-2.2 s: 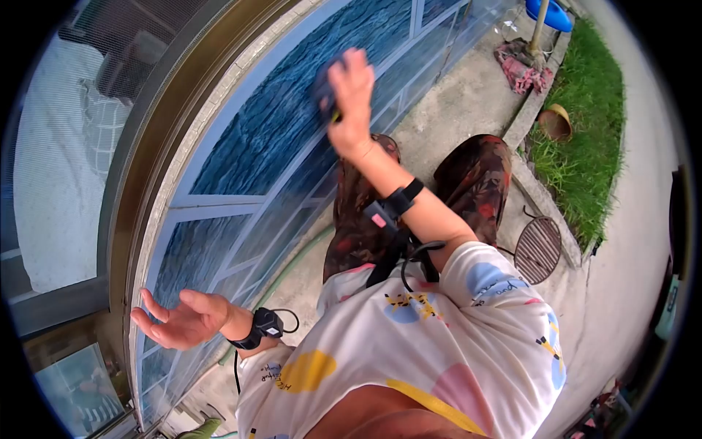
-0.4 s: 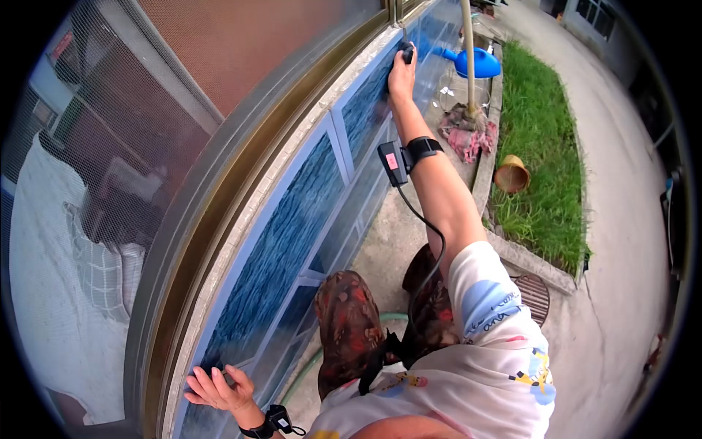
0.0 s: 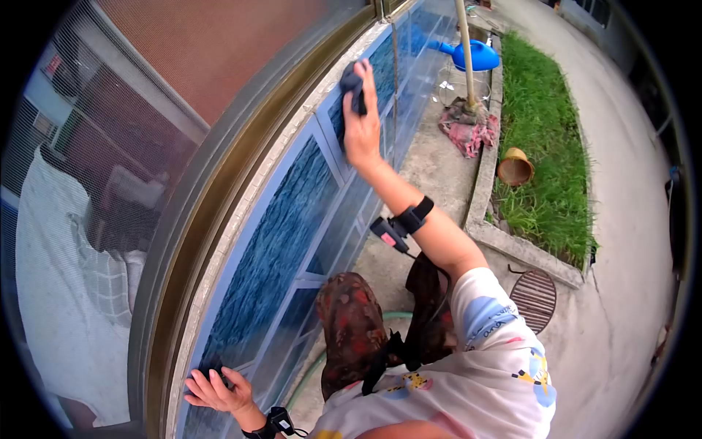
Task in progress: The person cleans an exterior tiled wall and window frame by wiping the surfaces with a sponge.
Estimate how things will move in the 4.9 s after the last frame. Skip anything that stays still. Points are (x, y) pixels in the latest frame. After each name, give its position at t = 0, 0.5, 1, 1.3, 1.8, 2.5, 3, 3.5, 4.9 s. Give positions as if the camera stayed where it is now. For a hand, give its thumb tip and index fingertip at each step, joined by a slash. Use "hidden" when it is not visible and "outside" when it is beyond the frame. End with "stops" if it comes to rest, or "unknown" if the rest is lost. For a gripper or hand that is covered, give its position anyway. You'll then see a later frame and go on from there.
dark gray and yellow sponge cloth: (353, 88) (339, 143) (392, 102) (327, 221) (296, 325) (281, 382) outside (232, 390) (238, 369)
left hand: (219, 369)/(209, 369) (218, 368)/(207, 368) (221, 364)/(208, 366) (223, 363)/(207, 364) (252, 395)/(226, 379) (269, 405)/(267, 365) outside (243, 391)/(234, 385) (251, 373)/(242, 356)
right hand: (348, 92)/(360, 64) (332, 146)/(350, 118) (386, 95)/(391, 89) (317, 226)/(335, 204) (298, 308)/(279, 303) (274, 386)/(265, 368) (269, 407)/(250, 382) (285, 381)/(270, 356) (322, 347)/(310, 334)

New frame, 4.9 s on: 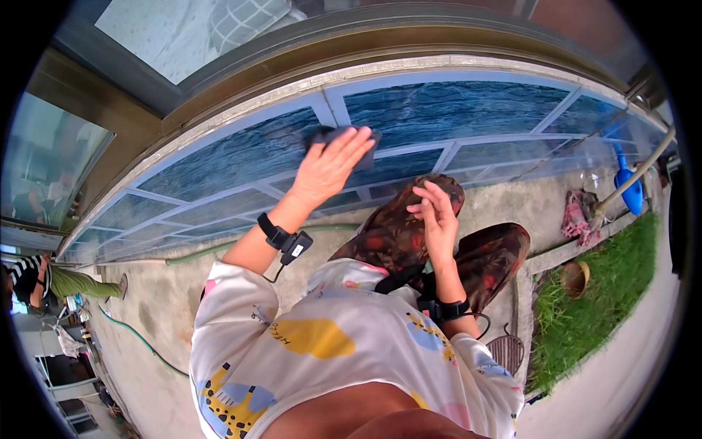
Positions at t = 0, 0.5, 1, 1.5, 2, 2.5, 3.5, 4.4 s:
dark gray and yellow sponge cloth: (342, 145) (331, 94) (412, 130) (487, 118) (404, 181) (590, 159) (356, 27) (199, 112)
left hand: (344, 161)/(366, 138) (333, 129)/(375, 104) (398, 151)/(438, 142) (469, 143)/(499, 135) (397, 168)/(408, 160) (491, 204)/(506, 158) (306, 226)/(325, 203) (315, 224)/(333, 205)
right hand: (426, 200)/(427, 183) (441, 202)/(441, 186) (439, 203)/(439, 187) (466, 216)/(470, 200) (459, 193)/(459, 170) (591, 161)/(597, 149) (365, 43)/(366, 30) (226, 114)/(218, 105)

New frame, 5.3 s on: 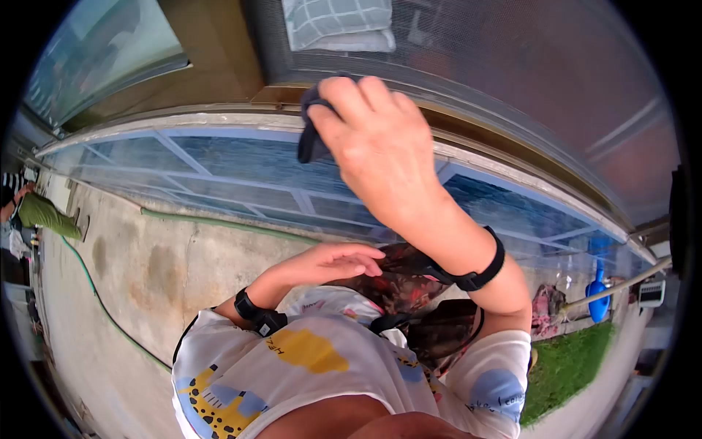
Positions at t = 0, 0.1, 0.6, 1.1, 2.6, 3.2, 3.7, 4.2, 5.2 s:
dark gray and yellow sponge cloth: (316, 123) (302, 104) (519, 177) (580, 209) (623, 236) (513, 179) (289, 130) (168, 163) (185, 107)
left hand: (364, 270)/(383, 256) (363, 269)/(381, 255) (403, 277)/(418, 265) (438, 273)/(455, 262) (420, 244)/(441, 244) (375, 253)/(395, 247) (321, 227)/(327, 215) (144, 177)/(152, 149) (201, 115)/(170, 88)
right hand: (339, 138)/(336, 124) (321, 142)/(322, 131) (528, 192)/(526, 183) (592, 223)/(590, 208) (626, 233)/(625, 238) (513, 186)/(519, 179) (318, 150)/(299, 128) (374, 219)/(361, 196) (482, 271)/(479, 259)

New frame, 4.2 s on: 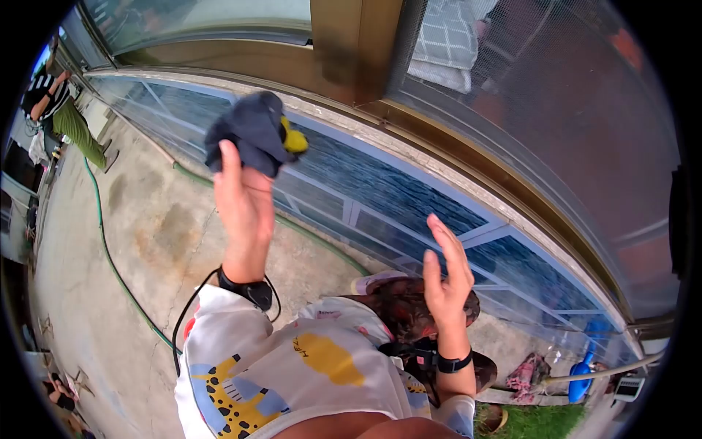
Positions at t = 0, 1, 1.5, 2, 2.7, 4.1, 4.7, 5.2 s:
dark gray and yellow sponge cloth: (254, 135) (291, 85) (357, 117) (377, 77) (347, 105) (546, 338) (517, 327) (499, 274)
left hand: (225, 140)/(239, 114) (302, 100)/(283, 61) (368, 141)/(378, 97) (382, 114)/(410, 68) (360, 131)/(372, 88) (553, 325)/(549, 326) (518, 332)/(518, 324) (486, 261)/(501, 255)
right hand: (433, 255)/(431, 232) (496, 324)/(497, 313) (495, 322)/(495, 312) (504, 320)/(503, 312) (497, 323)/(496, 312) (510, 349)/(520, 337) (515, 334)/(520, 321) (485, 270)/(506, 263)

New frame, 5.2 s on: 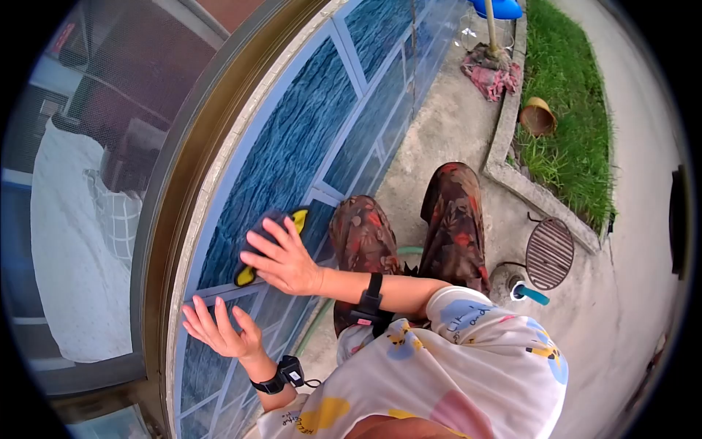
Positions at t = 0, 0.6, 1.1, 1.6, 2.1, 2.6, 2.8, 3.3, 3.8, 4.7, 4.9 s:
dark gray and yellow sponge cloth: (271, 244) (325, 73) (327, 50) (315, 78) (345, 82) (339, 69) (340, 69) (347, 97) (376, 69) (408, 40) (406, 72)
left hand: (229, 307)/(216, 297) (230, 285)/(214, 277) unknown
right hand: (266, 263)/(250, 246) (318, 90)/(336, 56) (322, 65)/(340, 31) (312, 92)/(330, 55) (338, 87)/(354, 59) (338, 78)/(348, 49) (341, 80)/(349, 52) (343, 102)/(357, 71) outside (405, 44)/(413, 39) (404, 69)/(408, 69)

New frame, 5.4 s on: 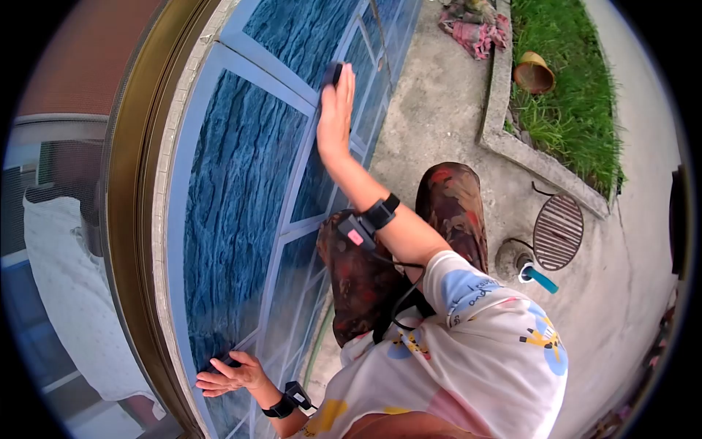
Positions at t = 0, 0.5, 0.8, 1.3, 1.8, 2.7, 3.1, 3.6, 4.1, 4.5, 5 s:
dark gray and yellow sponge cloth: (332, 77) (365, 86) (290, 247) (341, 49) (252, 38) (228, 343) (211, 418) (245, 336) (273, 159) (296, 178) (324, 201)
left hand: (230, 353)/(209, 358) (229, 352)/(209, 358) (228, 349)/(208, 354) (228, 352)/(209, 356) (232, 359)/(218, 358) (254, 419)/(244, 429) (252, 431)/outside (250, 425)/outside (237, 392)/(229, 408) (278, 332)/(264, 338) (346, 243)/(312, 197)
right hand: (332, 87)/(347, 66) (359, 89)/(366, 84) (294, 240)/(305, 210) (333, 56)/(351, 39) (247, 60)/(263, 5) (240, 345)/(231, 357) (231, 426)/(224, 427) (259, 345)/(247, 363) (264, 185)/(279, 143) (271, 91)/(293, 46) (332, 186)/(319, 172)

